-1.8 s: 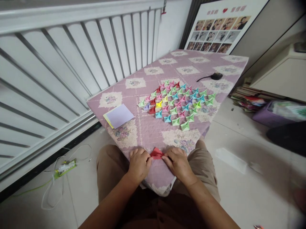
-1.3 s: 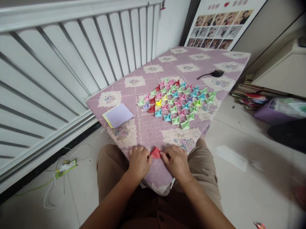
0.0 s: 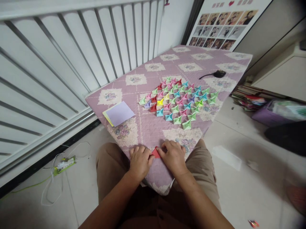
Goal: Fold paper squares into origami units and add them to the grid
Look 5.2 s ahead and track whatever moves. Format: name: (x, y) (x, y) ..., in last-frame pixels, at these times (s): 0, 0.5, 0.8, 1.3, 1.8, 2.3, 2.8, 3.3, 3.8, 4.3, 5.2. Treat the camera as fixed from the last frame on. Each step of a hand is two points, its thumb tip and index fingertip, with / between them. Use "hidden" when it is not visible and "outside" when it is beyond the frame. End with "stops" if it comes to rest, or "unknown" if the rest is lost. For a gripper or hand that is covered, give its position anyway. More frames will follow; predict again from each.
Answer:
red origami paper: (156, 153) (158, 151) (157, 149) (154, 153) (155, 154) (154, 153) (154, 154) (162, 142) (157, 122) (152, 119) (149, 120)
left hand: (153, 156)/(151, 155) (156, 159)/(159, 157) (153, 165)/(158, 158) (146, 166)/(151, 159) (149, 162)/(150, 161) (150, 155)/(153, 153) (149, 151)/(151, 152) (161, 144)/(160, 146) (154, 127)/(155, 128) (150, 126)/(149, 127) (147, 124)/(145, 126)
right hand: (159, 147)/(163, 148) (161, 153)/(158, 148) (156, 173)/(154, 153) (157, 171)/(154, 153) (158, 157)/(155, 151) (158, 157)/(154, 153) (157, 154)/(156, 159) (164, 143)/(165, 148) (158, 120)/(159, 125) (153, 117)/(155, 123) (149, 119)/(152, 124)

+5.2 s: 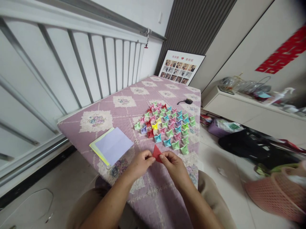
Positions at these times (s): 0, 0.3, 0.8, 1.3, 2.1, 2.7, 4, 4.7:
red origami paper: (157, 154) (159, 161) (159, 165) (159, 166) (162, 169) (163, 173) (162, 174) (162, 172)
left hand: (154, 159)/(152, 162) (155, 162)/(155, 163) (155, 167)/(155, 166) (155, 169)/(152, 168) (160, 171)/(159, 165) (157, 172)/(163, 165) (158, 169)/(157, 170) (158, 167)/(157, 169)
right hand: (160, 155)/(161, 159) (163, 159)/(160, 162) (161, 162)/(159, 163) (161, 164)/(159, 168) (164, 171)/(161, 173) (164, 170)/(164, 173) (164, 173)/(163, 177) (164, 170)/(162, 174)

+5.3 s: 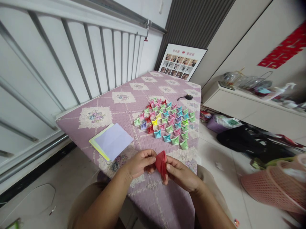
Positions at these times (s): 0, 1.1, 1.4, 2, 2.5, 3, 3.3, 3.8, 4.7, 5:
red origami paper: (162, 164) (159, 158) (158, 157) (158, 158) (158, 156) (157, 155) (157, 156) (158, 160) (158, 158) (158, 161)
right hand: (165, 165)/(159, 165) (160, 161)/(159, 157) (160, 158)/(158, 152) (162, 155)/(158, 150) (161, 153)/(159, 149) (160, 152)/(159, 150) (158, 154)/(157, 152) (161, 158)/(161, 163) (157, 166)/(159, 163) (158, 167)/(157, 166)

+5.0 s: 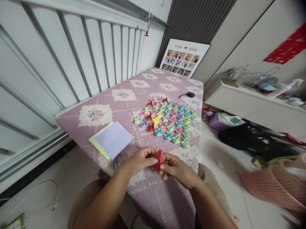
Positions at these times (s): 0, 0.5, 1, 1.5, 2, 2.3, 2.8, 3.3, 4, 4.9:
red origami paper: (159, 160) (160, 161) (160, 163) (160, 156) (161, 156) (159, 154) (157, 152) (159, 152) (160, 155) (158, 161)
left hand: (159, 160)/(158, 159) (159, 161)/(157, 161) (159, 160)/(158, 159) (161, 164)/(163, 149) (162, 163)/(165, 150) (161, 163)/(163, 151) (158, 157)/(158, 150) (157, 154)/(158, 156) (157, 157)/(154, 162) (153, 155)/(154, 152)
right hand: (159, 166)/(159, 165) (160, 166)/(158, 167) (159, 168)/(158, 168) (161, 162)/(158, 160) (159, 163)/(159, 163) (159, 163)/(157, 160) (160, 157)/(159, 156) (162, 150)/(165, 154) (163, 148)/(164, 154) (158, 152)/(161, 158)

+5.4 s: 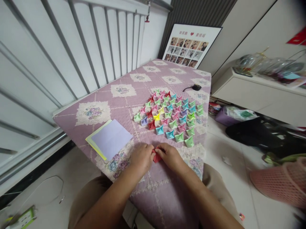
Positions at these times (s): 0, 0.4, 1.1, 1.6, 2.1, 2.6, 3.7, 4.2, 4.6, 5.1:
red origami paper: (156, 156) (155, 152) (157, 151) (156, 151) (156, 151) (155, 149) (156, 150) stops
left hand: (153, 152)/(152, 151) (152, 150)/(152, 149) (154, 149)/(153, 150) (151, 150)/(151, 152) (151, 155)/(151, 155) (153, 162)/(156, 153) (153, 152)/(150, 152) stops
right hand: (156, 149)/(155, 151) (158, 148)/(156, 144) (159, 147)/(160, 148) (160, 149)/(160, 152) (162, 152)/(160, 152) (163, 157)/(158, 153) (159, 151)/(160, 150) (159, 152)/(159, 145) (159, 152)/(159, 145) (159, 153)/(159, 148)

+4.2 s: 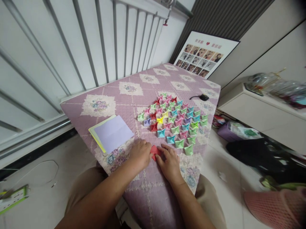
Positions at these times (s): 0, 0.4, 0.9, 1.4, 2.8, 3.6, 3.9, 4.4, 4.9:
left hand: (152, 153)/(149, 150) (151, 154)/(149, 150) (152, 154)/(150, 149) (153, 155)/(151, 153) (151, 159)/(149, 160) (152, 156)/(147, 157) (152, 156)/(147, 156) (155, 160)/(156, 159) (152, 161)/(156, 157)
right hand: (157, 154)/(158, 148) (158, 154)/(158, 148) (157, 155)/(158, 150) (158, 156)/(158, 153) (160, 159)/(160, 160) (159, 156)/(161, 161) (159, 157)/(162, 160) (162, 155)/(162, 157) (156, 169)/(154, 159)

